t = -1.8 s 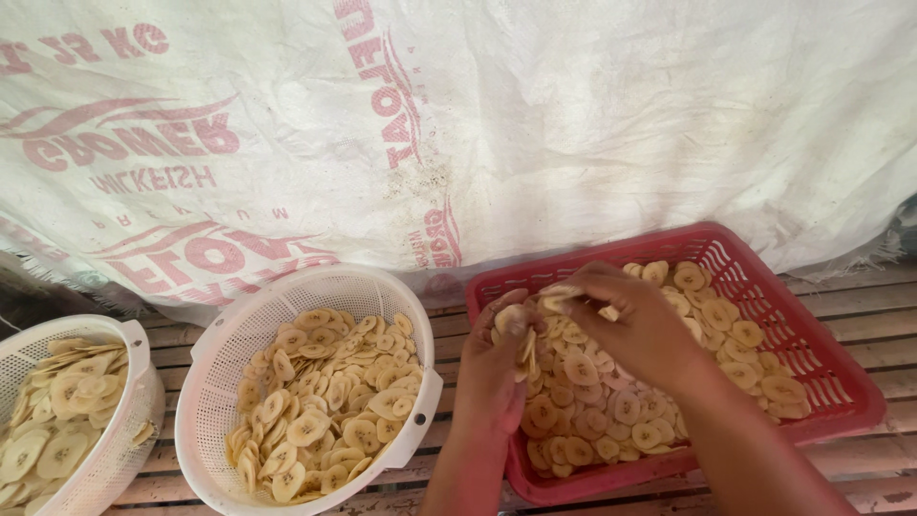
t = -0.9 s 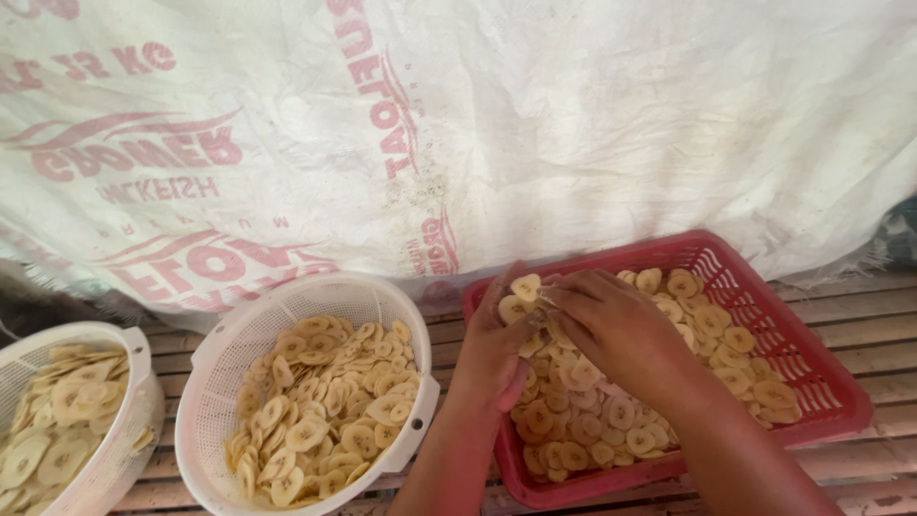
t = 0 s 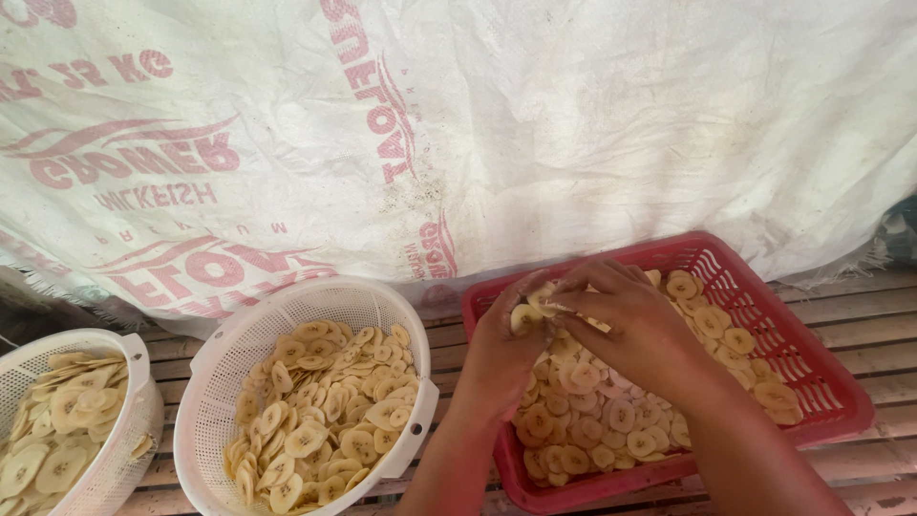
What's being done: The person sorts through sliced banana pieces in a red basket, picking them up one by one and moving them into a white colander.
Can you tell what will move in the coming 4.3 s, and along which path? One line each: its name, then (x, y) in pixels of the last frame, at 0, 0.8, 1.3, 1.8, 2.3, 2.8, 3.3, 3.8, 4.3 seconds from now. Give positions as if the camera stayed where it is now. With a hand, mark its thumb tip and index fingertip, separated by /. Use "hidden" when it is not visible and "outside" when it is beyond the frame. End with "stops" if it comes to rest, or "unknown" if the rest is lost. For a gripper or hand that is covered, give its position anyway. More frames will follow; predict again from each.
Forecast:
bunch of banana slices: (532, 310) (539, 313) (511, 314) (517, 320) (515, 314) (522, 315) (514, 310) (499, 318) (512, 309)
left hand: (554, 327)/(550, 275) (551, 325)/(537, 266) (517, 312)/(507, 263) (531, 315)/(518, 273) (523, 302)/(510, 265) (537, 317)/(522, 270) (531, 306)/(514, 262) (501, 286)/(507, 264) (491, 287)/(514, 264)
right hand: (561, 323)/(548, 302) (572, 303)/(573, 274) (588, 306)/(579, 280) (580, 298)/(568, 272) (556, 319)/(538, 300) (567, 303)/(564, 280) (584, 287)/(595, 298) (575, 322)/(566, 311) (545, 336)/(534, 317)

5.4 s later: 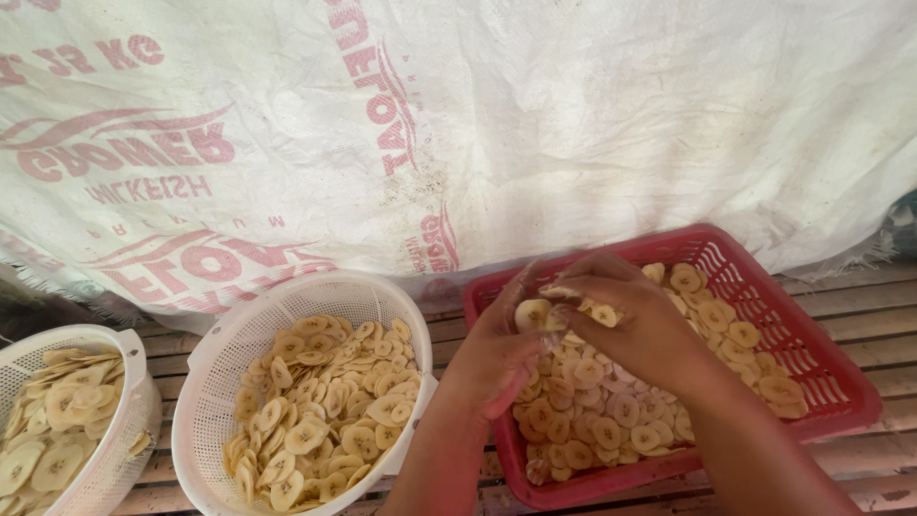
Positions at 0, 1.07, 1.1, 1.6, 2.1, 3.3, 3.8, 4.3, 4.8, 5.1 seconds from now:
bunch of banana slices: (533, 315) (544, 305) (544, 305) (557, 281) (561, 300) hidden hidden hidden hidden hidden
bunch of banana slices: hidden hidden hidden hidden hidden hidden (300, 288) (532, 285) (519, 276) (525, 275)
left hand: (558, 334)/(541, 267) (547, 310)/(548, 282) (549, 313)/(549, 282) (530, 299)/(534, 276) (547, 310)/(558, 287) (306, 363)/(314, 345) (289, 276)/(302, 266) (514, 295)/(536, 267) (513, 291)/(520, 259) (528, 288)/(528, 253)
right hand: (562, 320)/(547, 287) (562, 303)/(564, 267) (563, 302)/(564, 265) (593, 287)/(593, 270) (578, 300)/(570, 272) (586, 296)/(578, 294) (582, 301)/(573, 297) (555, 311)/(543, 280) (585, 291)/(576, 282) (564, 313)/(548, 288)

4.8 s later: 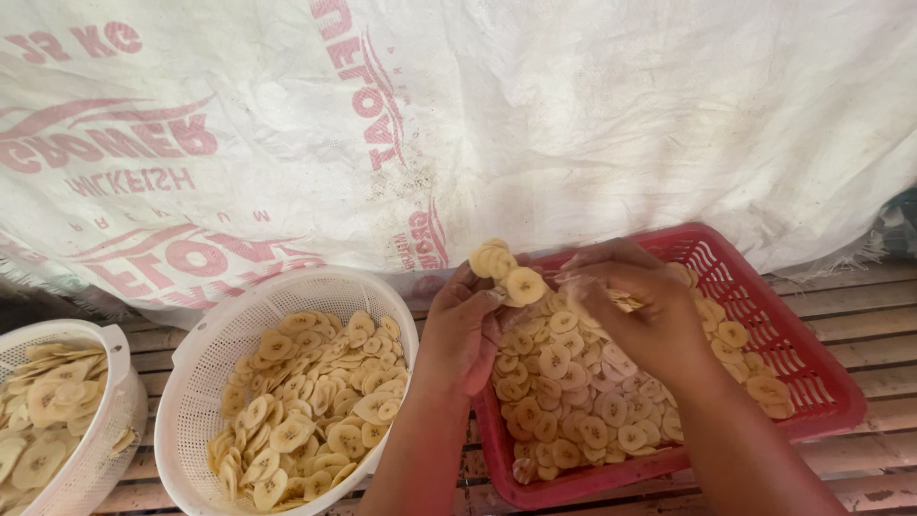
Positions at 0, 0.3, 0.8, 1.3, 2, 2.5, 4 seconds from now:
bunch of banana slices: (506, 271) (510, 270) (515, 271) (520, 269) (514, 271) (502, 263) (524, 284)
left hand: (499, 286)/(507, 253) (514, 283)/(515, 247) (517, 284)/(520, 250) (516, 283)/(521, 246) (506, 285)/(515, 255) (515, 276)/(505, 244) (519, 283)/(540, 261)
right hand: (571, 287)/(562, 277) (549, 309)/(533, 284) (561, 295)/(556, 272) (549, 304)/(556, 267) (552, 306)/(542, 277) (579, 279)/(572, 270) (562, 301)/(548, 273)

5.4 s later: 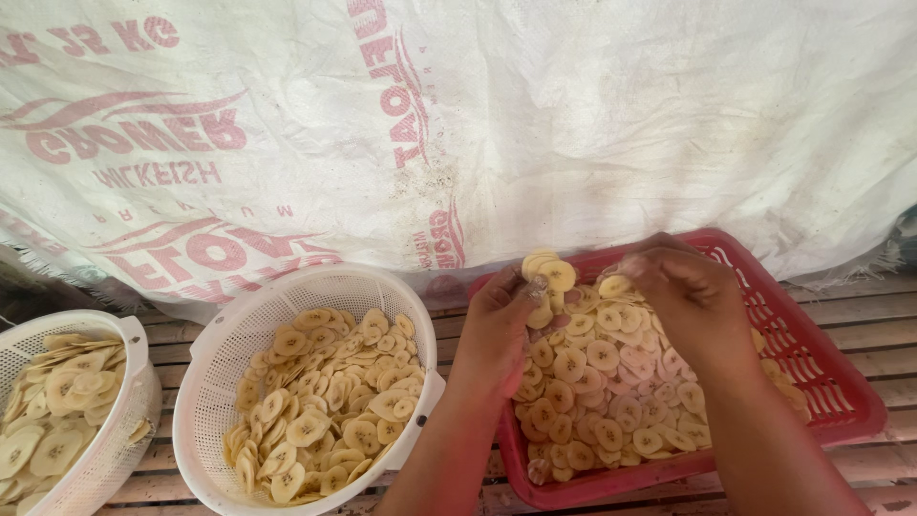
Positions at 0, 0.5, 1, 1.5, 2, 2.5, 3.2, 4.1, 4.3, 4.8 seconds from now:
bunch of banana slices: (547, 280) (559, 279) (557, 276) (565, 279) (578, 290) (584, 295) (552, 307) (566, 299) (567, 301) (591, 286)
left hand: (541, 283)/(555, 264) (552, 287)/(560, 270) (552, 282)/(557, 267) (565, 288)/(568, 275) (570, 296)/(588, 284) (565, 294)/(568, 284) (535, 299)/(549, 262) (555, 323)/(554, 260) (554, 322)/(553, 257) (558, 318)/(569, 285)
right hand: (626, 265)/(619, 275) (599, 289)/(600, 280) (599, 298)/(600, 281) (596, 292)/(591, 273) (605, 281)/(596, 268) (612, 285)/(604, 282) (577, 322)/(564, 288) (621, 277)/(616, 265) (604, 285)/(596, 273) (614, 283)/(610, 275)

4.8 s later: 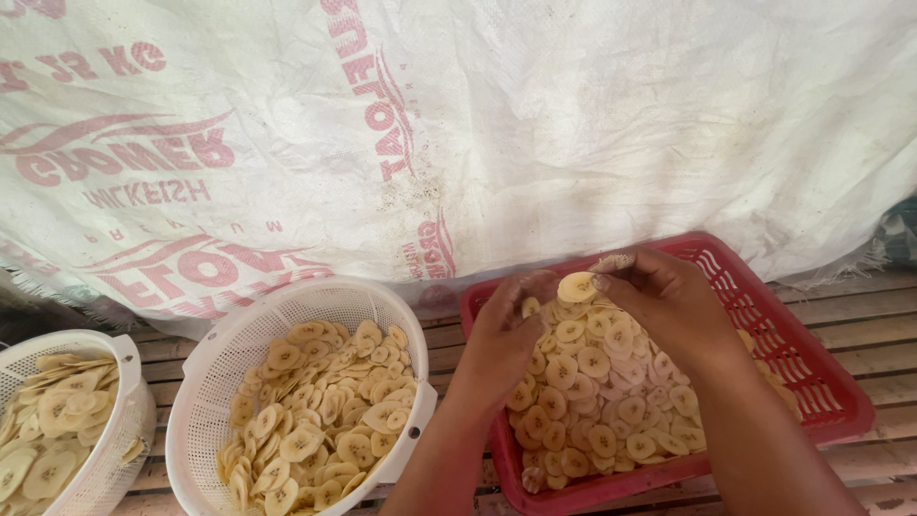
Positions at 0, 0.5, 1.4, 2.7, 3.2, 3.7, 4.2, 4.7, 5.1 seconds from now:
bunch of banana slices: (576, 288) (560, 280) (550, 292) hidden hidden hidden hidden hidden hidden
bunch of banana slices: hidden hidden hidden hidden hidden (248, 388) (542, 309) (541, 295) (523, 297)
left hand: (544, 320)/(554, 288) (541, 299)/(550, 291) (541, 300)/(545, 294) (437, 331)/(452, 292) (280, 433)/(273, 403) (234, 398)/(252, 369) (539, 322)/(545, 294) (531, 292)/(539, 285) (513, 288)/(525, 285)
right hand: (598, 284)/(594, 277) (575, 283)/(572, 263) (570, 303)/(562, 264) (631, 261)/(628, 245) (624, 264)/(619, 244) (617, 267)/(612, 253) (559, 313)/(553, 262) (567, 317)/(571, 273) (596, 317)/(597, 307)

